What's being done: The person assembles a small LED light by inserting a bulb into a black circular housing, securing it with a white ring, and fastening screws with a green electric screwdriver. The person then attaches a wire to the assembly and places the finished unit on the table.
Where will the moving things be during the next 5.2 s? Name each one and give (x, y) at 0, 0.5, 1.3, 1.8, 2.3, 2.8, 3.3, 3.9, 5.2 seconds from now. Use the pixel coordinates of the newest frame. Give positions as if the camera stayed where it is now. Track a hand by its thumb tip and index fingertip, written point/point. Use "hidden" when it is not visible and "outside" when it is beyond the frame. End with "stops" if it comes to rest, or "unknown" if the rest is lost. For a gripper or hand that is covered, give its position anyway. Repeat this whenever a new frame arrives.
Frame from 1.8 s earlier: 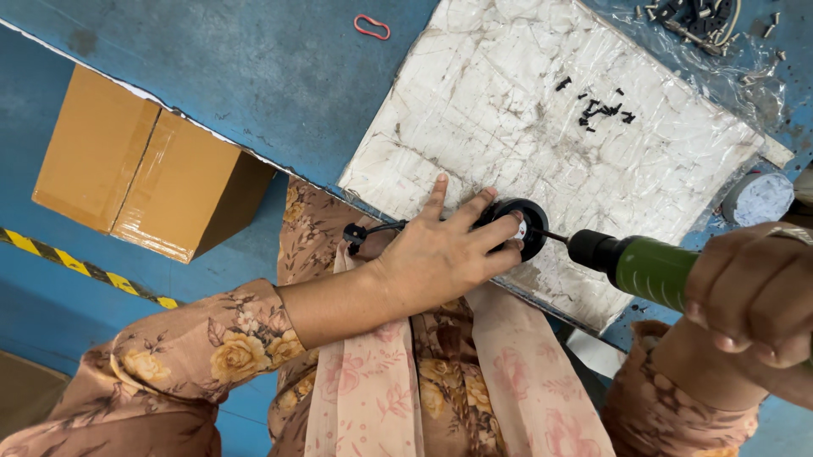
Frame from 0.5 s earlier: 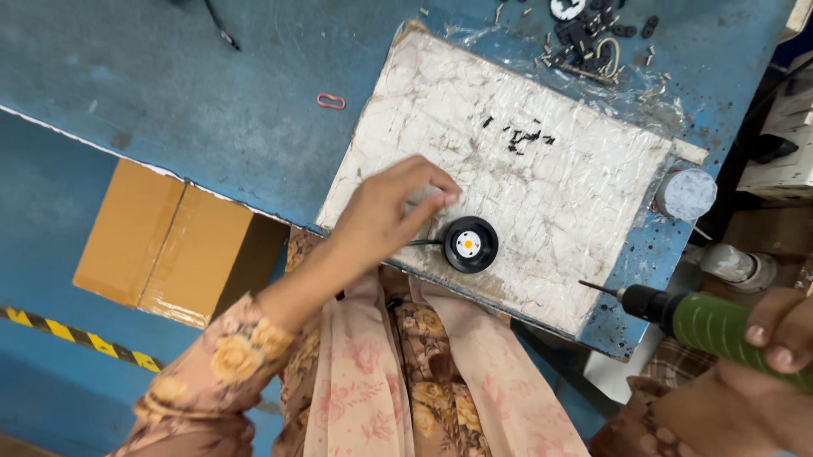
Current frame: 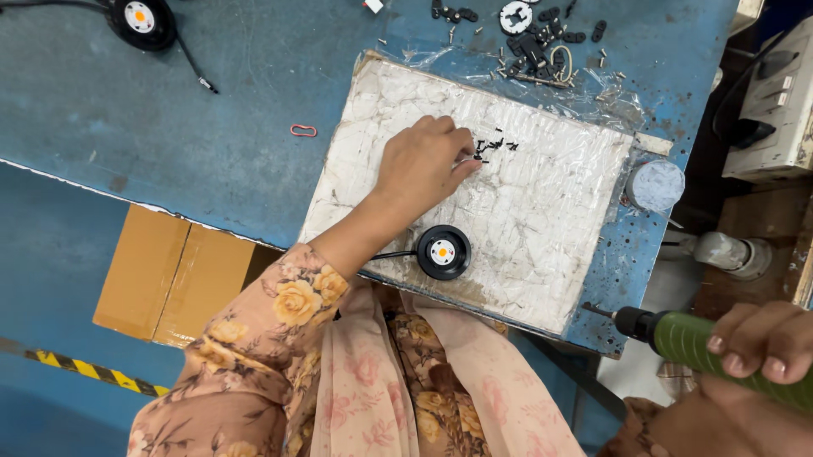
green electric screwdriver: (705, 345) (708, 330) (690, 329) (675, 323) (567, 265) (576, 254) (542, 240) (503, 223) (645, 324)
black round LED housing with cable: (443, 251) (443, 251) (443, 251) (443, 251) (460, 252) (460, 248) (463, 248) (466, 245) (474, 265)
left hand: (474, 165)/(465, 155) (476, 152)/(476, 149) (447, 218)/(447, 218) (446, 285)/(442, 202) (470, 286)/(448, 213) (469, 283)/(447, 212) (469, 278)/(450, 212) (469, 273)/(448, 213) (483, 309)/(483, 232)
right hand: (690, 377)/(774, 378) (798, 385)/(774, 363) (707, 340)/(718, 342) (739, 356)/(736, 357) (661, 323)/(649, 300) (640, 316)/(653, 276) (621, 261)/(613, 251) (549, 241)/(563, 217) outside/(737, 317)

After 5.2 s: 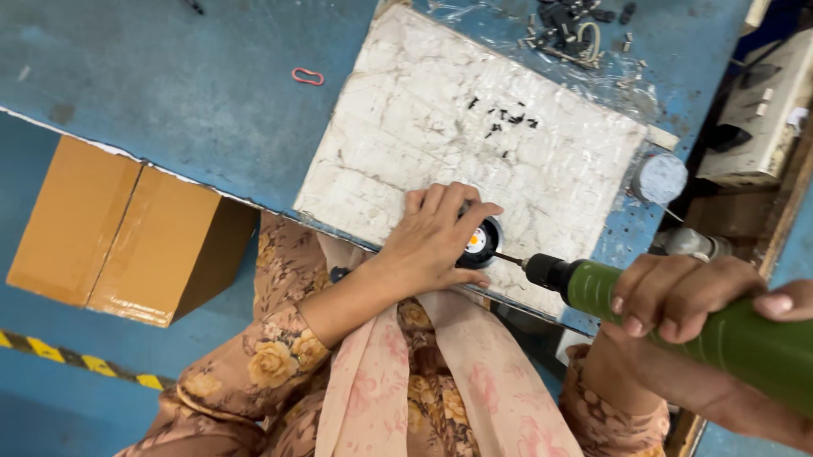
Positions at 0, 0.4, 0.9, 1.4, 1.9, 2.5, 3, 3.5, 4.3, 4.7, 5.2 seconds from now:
green electric screwdriver: (661, 314) (649, 308) (647, 306) (635, 291) (593, 309) (629, 301) (647, 280) (625, 248) (641, 235) (677, 327) (654, 324)
black round LED housing with cable: (474, 240) (478, 240) (482, 238) (484, 239) (491, 249) (490, 246) (488, 249) (485, 243) (487, 232) (490, 246) (489, 245)
left hand: (482, 286)/(495, 208) (484, 280)/(497, 209) (484, 275)/(498, 207) (482, 287)/(500, 206) (478, 285)/(498, 211) (483, 280)/(496, 210) (484, 280)/(492, 215) (486, 280)/(486, 208) (474, 275)/(495, 196) (490, 286)/(503, 225) (497, 288)/(491, 216)
right hand: outside/(760, 314) outside/(750, 300) (768, 378)/(724, 324) (797, 401)/(737, 292) (671, 342)/(659, 357) (737, 336)/(709, 335) (808, 395)/(747, 285) (779, 339)/(711, 224) (788, 307)/(722, 239) outside/(771, 344) outside/(741, 333)

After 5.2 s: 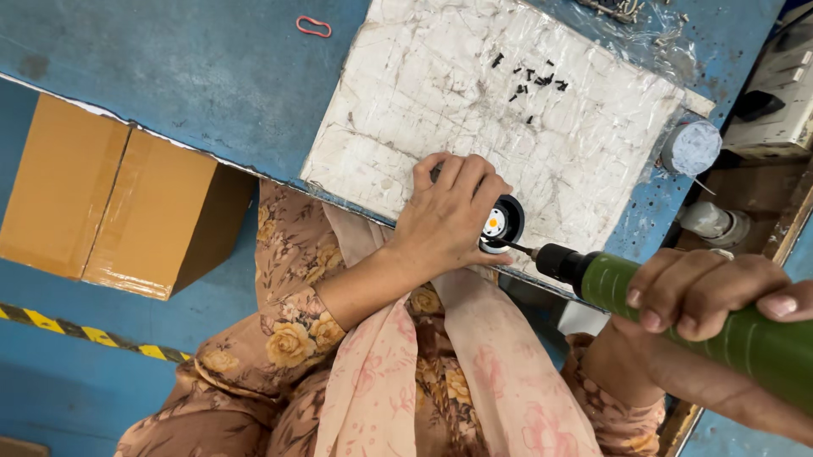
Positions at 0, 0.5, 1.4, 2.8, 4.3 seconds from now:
green electric screwdriver: (667, 302) (627, 285) outside outside outside
left hand: (505, 266)/(503, 190) (505, 252)/(500, 191) (504, 269)/(518, 201) (470, 224)/(476, 171) (513, 221)/(517, 205)
right hand: outside/(761, 310) (776, 377)/(721, 319) outside (509, 234)/(513, 196) (601, 195)/(618, 200)

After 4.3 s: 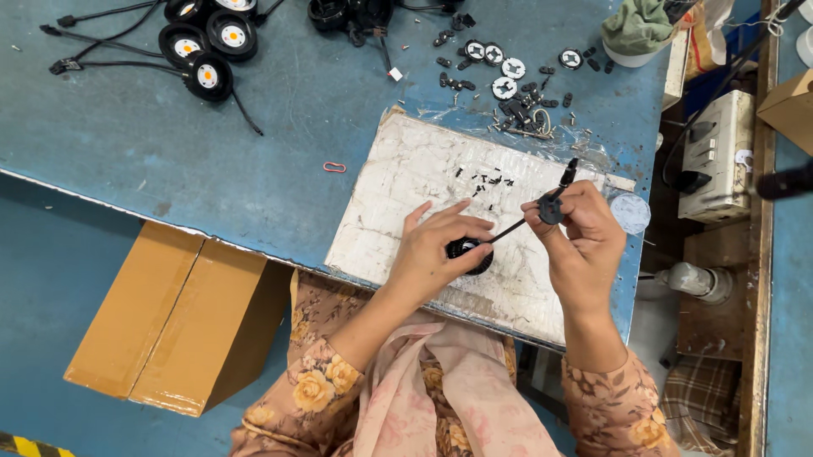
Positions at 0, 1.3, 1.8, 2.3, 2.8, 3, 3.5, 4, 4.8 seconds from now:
black round LED housing with cable: (470, 254) (451, 261) (448, 265) (446, 263) (449, 264) (451, 259) (452, 265) (457, 245) (467, 253)
left hand: (486, 253)/(487, 242) (447, 255)/(443, 237) (448, 264)/(446, 243) (444, 263)/(441, 239) (446, 258)/(445, 242) (448, 254)/(443, 240) (454, 264)/(446, 243) (452, 244)/(442, 232) (532, 241)/(529, 196)
right hand: (528, 214)/(539, 214) (455, 290)/(463, 253) (452, 293)/(464, 267) (452, 291)/(458, 260) (450, 290)/(457, 259) (453, 289)/(460, 255) (450, 293)/(465, 261) (544, 249)/(544, 217) (558, 227)/(565, 190)

